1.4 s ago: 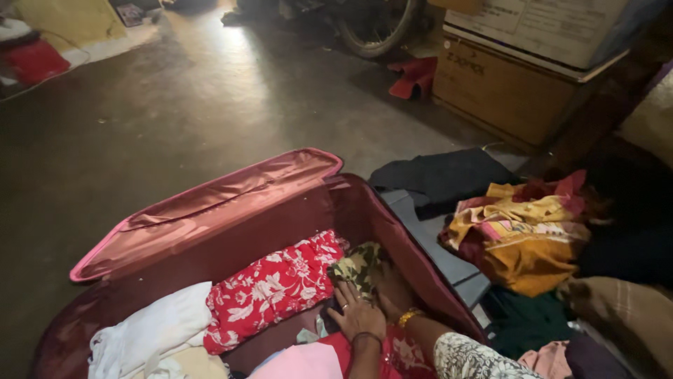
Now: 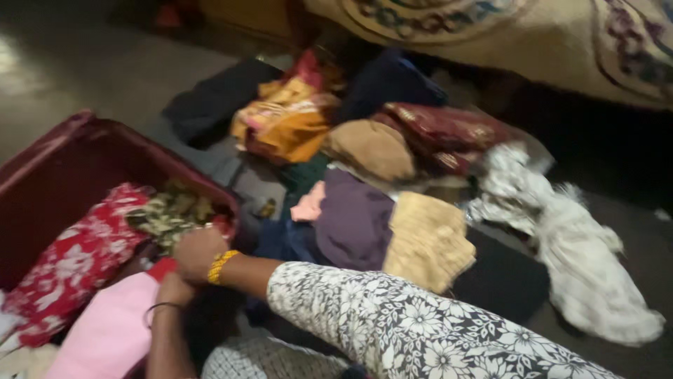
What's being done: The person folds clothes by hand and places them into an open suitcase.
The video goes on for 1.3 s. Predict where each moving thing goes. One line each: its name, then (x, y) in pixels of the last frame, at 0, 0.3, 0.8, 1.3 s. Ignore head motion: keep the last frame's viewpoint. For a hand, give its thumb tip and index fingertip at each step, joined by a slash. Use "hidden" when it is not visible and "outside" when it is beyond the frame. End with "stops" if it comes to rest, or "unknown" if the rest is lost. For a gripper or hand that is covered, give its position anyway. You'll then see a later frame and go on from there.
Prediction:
left hand: (195, 271)/(188, 263) (177, 268)/(153, 251) (338, 261)/(326, 237) (395, 257)/(396, 229)
right hand: (188, 270)/(194, 262) (190, 277)/(195, 262) (340, 278)/(331, 240) (396, 271)/(399, 232)

